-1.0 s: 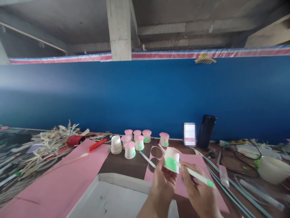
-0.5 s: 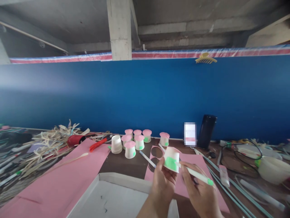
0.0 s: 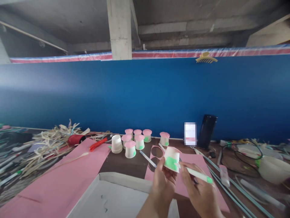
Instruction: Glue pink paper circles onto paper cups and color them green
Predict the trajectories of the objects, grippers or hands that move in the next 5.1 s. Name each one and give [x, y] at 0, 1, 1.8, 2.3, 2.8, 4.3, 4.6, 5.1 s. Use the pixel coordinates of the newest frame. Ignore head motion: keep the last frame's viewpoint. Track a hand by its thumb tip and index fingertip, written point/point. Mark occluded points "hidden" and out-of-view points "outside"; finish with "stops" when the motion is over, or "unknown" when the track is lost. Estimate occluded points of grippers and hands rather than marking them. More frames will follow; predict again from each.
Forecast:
right hand: [184, 169]/[180, 164] [182, 170]/[178, 166] [181, 171]/[177, 167] [180, 171]/[176, 167] [185, 171]/[181, 164] [187, 171]/[184, 162] [189, 170]/[186, 161] [187, 167]/[185, 159]

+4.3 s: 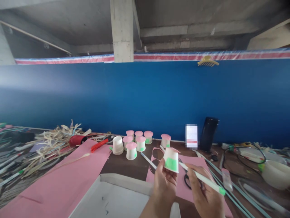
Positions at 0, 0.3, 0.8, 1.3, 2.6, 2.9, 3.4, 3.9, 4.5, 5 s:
white paper cup with green patch and pink top: [171, 160] [171, 161] [173, 163] stops
left hand: [163, 158]/[165, 158] [164, 159]/[165, 158] [166, 160]/[167, 160] stops

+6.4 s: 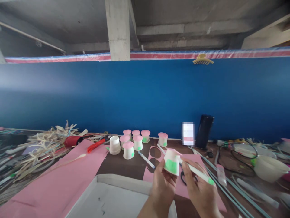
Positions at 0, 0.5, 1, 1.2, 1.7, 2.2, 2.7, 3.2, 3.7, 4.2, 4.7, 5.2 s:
white marker with green end: [196, 171] [196, 171] [196, 171] [199, 173] [198, 171] [197, 171] [197, 170] [198, 170] [197, 170] [198, 170] [212, 173] [188, 164]
right hand: [185, 166]/[183, 160] [185, 167]/[182, 161] [185, 167]/[182, 162] [188, 167]/[185, 161] [187, 166]/[185, 160] [186, 165]/[184, 159] [186, 165]/[185, 160] [187, 166]/[185, 160] [187, 165]/[185, 159] [187, 166]/[185, 160] [201, 163]/[202, 155] [179, 162]/[175, 154]

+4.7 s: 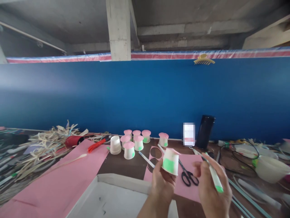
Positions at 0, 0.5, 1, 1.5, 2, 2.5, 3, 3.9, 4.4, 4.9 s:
white paper cup with green patch and pink top: [171, 162] [173, 163] [178, 160] stops
white marker with green end: [213, 174] [189, 164] [192, 166] [206, 164] [206, 174] [204, 174] stops
left hand: [163, 158]/[164, 157] [165, 159]/[167, 157] [178, 165]/[180, 156] [176, 164]/[174, 165] [175, 165]/[173, 163] [177, 167]/[175, 163] [178, 167]/[177, 162] stops
right hand: [202, 164]/[203, 156] [180, 163]/[176, 155] [185, 159]/[181, 155] [200, 157]/[198, 152] [192, 166]/[191, 160] [191, 166]/[189, 160] [189, 165]/[188, 159] stops

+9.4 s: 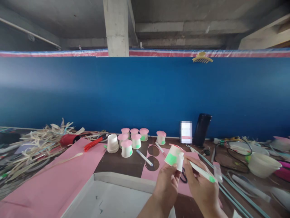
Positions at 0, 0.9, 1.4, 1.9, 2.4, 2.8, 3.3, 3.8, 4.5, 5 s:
white paper cup with green patch and pink top: [175, 157] [175, 158] [172, 155] [177, 156] [178, 159] [172, 161] [164, 158] [167, 160] [169, 161] [169, 162]
white marker with green end: [199, 170] [199, 169] [209, 168] [193, 164] [194, 165] [189, 166] [204, 174] [198, 176] [194, 174] [193, 174]
left hand: [176, 165]/[178, 158] [175, 164]/[177, 159] [173, 162]/[173, 159] [177, 164]/[178, 158] [165, 156]/[173, 152] [163, 156]/[166, 151] [156, 154]/[157, 150] [161, 156]/[161, 153] [162, 156]/[164, 153] [163, 157]/[163, 154]
right hand: [185, 162]/[185, 158] [185, 162]/[184, 157] [201, 158]/[202, 151] [185, 155]/[178, 150] [187, 155]/[174, 151] [183, 156]/[173, 149] [194, 168]/[190, 156] [185, 169]/[183, 160] [182, 168]/[180, 159] [182, 168]/[180, 158]

